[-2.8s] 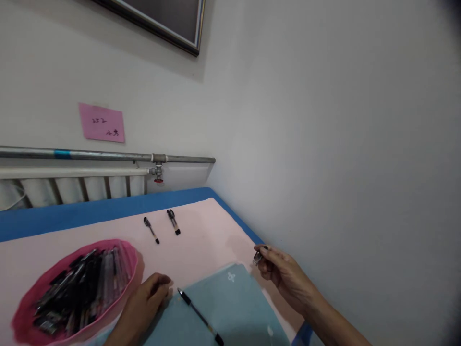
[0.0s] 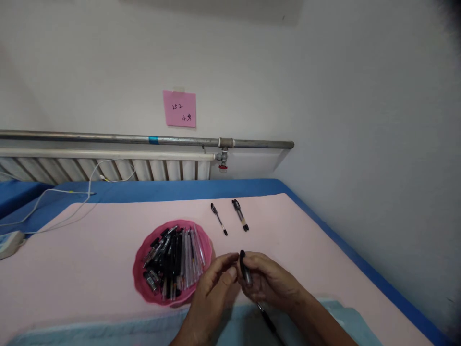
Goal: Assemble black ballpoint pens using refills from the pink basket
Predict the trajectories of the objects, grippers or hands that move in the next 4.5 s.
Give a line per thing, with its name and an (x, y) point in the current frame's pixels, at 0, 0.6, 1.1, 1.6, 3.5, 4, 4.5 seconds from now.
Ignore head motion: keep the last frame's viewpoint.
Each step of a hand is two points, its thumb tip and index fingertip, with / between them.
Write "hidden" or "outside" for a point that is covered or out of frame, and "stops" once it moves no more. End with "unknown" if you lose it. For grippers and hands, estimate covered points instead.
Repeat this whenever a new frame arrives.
black and clear pen cap: (245, 268) (235, 265) (227, 261) (227, 261) hidden hidden hidden
left hand: (234, 265)/(239, 254) (229, 262)/(232, 252) (224, 256)/(225, 246) (223, 256)/(225, 248) unknown
right hand: (242, 255)/(245, 269) (239, 254)/(239, 272) (237, 264)/(237, 262) (238, 264)/(237, 264) (171, 271)/(167, 275) (176, 262)/(174, 270) (202, 240)/(202, 239)

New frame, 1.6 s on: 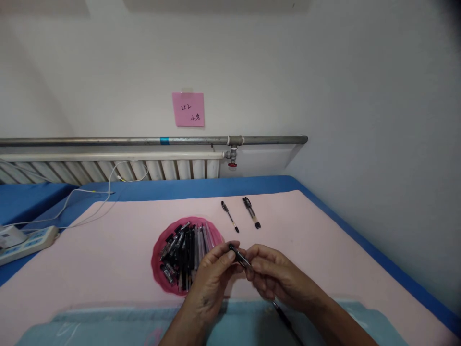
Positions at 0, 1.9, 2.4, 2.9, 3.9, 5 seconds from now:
black and clear pen cap: (240, 257) hidden hidden hidden (225, 246) (225, 245)
black ink refill: hidden hidden hidden (208, 238) (262, 254) (258, 253)
right hand: (250, 259)/(250, 260) (186, 265)/(182, 269) (190, 256)/(188, 264) (215, 236)/(215, 235) (278, 257)/(273, 254) (267, 249)/(259, 249)

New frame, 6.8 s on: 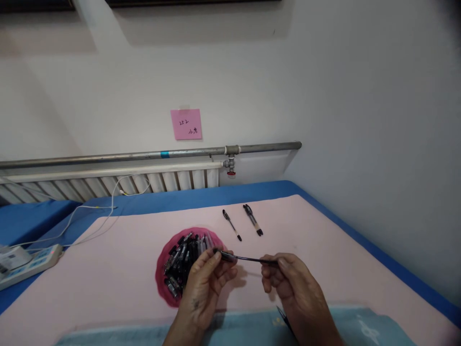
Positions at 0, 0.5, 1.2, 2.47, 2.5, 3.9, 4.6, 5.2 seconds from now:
black and clear pen cap: (225, 255) (226, 255) (228, 256) (237, 265) (237, 266) (234, 262) (239, 265) (238, 265)
black ink refill: (265, 261) (265, 263) (266, 264) (269, 274) (269, 275) (272, 276) (267, 269) (267, 268)
left hand: (221, 252)/(221, 251) (222, 252)/(220, 251) (224, 253)/(222, 252) (234, 260)/(233, 254) (234, 260)/(233, 254) (230, 258)/(230, 254) (234, 261)/(234, 255) (234, 261)/(233, 256)
right hand: (280, 255)/(268, 259) (280, 259)/(268, 260) (279, 261)/(267, 259) (267, 266)/(254, 271) (267, 266)/(254, 272) (272, 271)/(259, 268) (270, 258)/(258, 264) (271, 257)/(265, 262)

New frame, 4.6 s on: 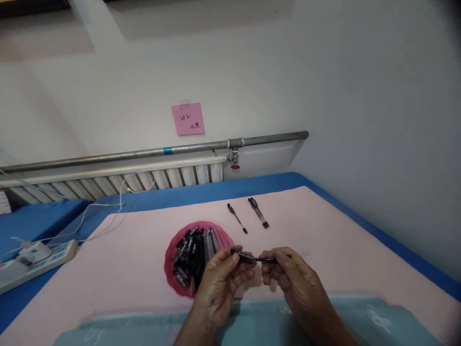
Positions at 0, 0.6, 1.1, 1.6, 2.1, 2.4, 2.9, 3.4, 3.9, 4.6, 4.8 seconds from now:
black and clear pen cap: (245, 257) (244, 256) (242, 253) (242, 251) (243, 255) (239, 253) (241, 253) (239, 251) (232, 253) (229, 251) (226, 250)
black ink refill: (273, 259) (273, 259) (271, 255) (270, 255) (270, 256) (271, 255) (273, 255) (274, 254) (285, 252) (286, 255) (264, 252)
left hand: (239, 252)/(240, 247) (239, 253)/(239, 247) (237, 251)/(236, 245) (236, 249)/(235, 242) (236, 250)/(236, 246) (235, 249)/(234, 247) (234, 250)/(234, 248) (231, 248)/(231, 248) (225, 243)/(229, 244) (222, 243)/(227, 245) (221, 244)/(227, 245)
right hand: (276, 249)/(264, 255) (277, 247)/(271, 254) (278, 246)/(274, 251) (274, 248)/(265, 250) (274, 248)/(269, 251) (276, 248)/(272, 250) (276, 247)/(273, 250) (277, 247)/(274, 250) (288, 244)/(284, 248) (280, 260)/(270, 252) (270, 282)/(256, 250)

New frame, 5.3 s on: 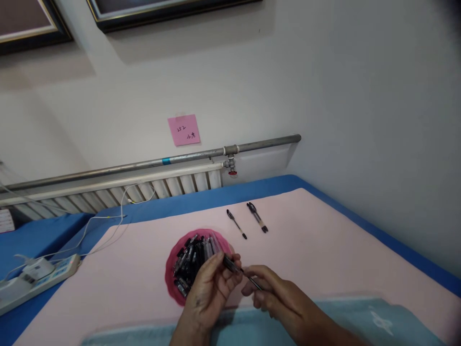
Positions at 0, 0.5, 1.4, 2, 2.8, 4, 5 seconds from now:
black and clear pen cap: (230, 263) (238, 271) (241, 265) (241, 265) (244, 269) (239, 264) (239, 262)
black ink refill: (255, 284) (270, 275) (282, 279) (282, 279) (280, 278) (281, 279) (268, 266)
left hand: (224, 253)/(230, 255) (230, 256)/(236, 257) (233, 257)/(237, 256) (233, 256)/(238, 256) (240, 261)/(244, 263) (236, 258)/(239, 257) (237, 259)/(239, 254)
right hand: (256, 288)/(241, 279) (267, 275)/(271, 283) (272, 277)/(268, 276) (271, 278)/(266, 278) (267, 274)/(255, 272) (269, 275)/(257, 271) (266, 259)/(262, 262)

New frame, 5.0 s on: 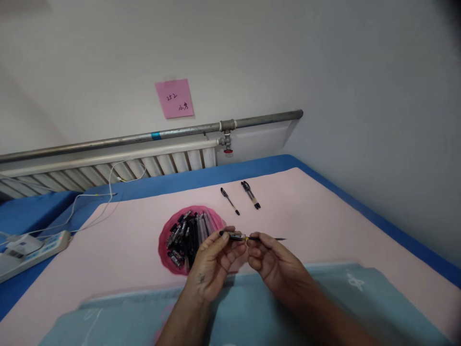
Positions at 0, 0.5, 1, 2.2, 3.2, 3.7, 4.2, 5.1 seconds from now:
black and clear pen cap: (233, 235) (224, 229) (228, 234) (265, 200) (279, 217) (250, 221) (249, 226) (247, 221)
black ink refill: (261, 238) (265, 236) (275, 235) (371, 213) (385, 212) (326, 223) (304, 231) (290, 228)
left hand: (231, 232)/(233, 228) (222, 228)/(225, 225) (222, 229)/(228, 227) (279, 216)/(278, 214) (286, 216)/(284, 220) (246, 217)/(251, 215) (244, 222)/(249, 220) (243, 219)/(245, 218)
right hand: (259, 232)/(255, 235) (261, 231)/(260, 235) (268, 230)/(262, 232) (358, 205)/(349, 204) (375, 203)/(363, 204) (314, 220)/(306, 221) (290, 228)/(281, 231) (278, 226)/(269, 222)

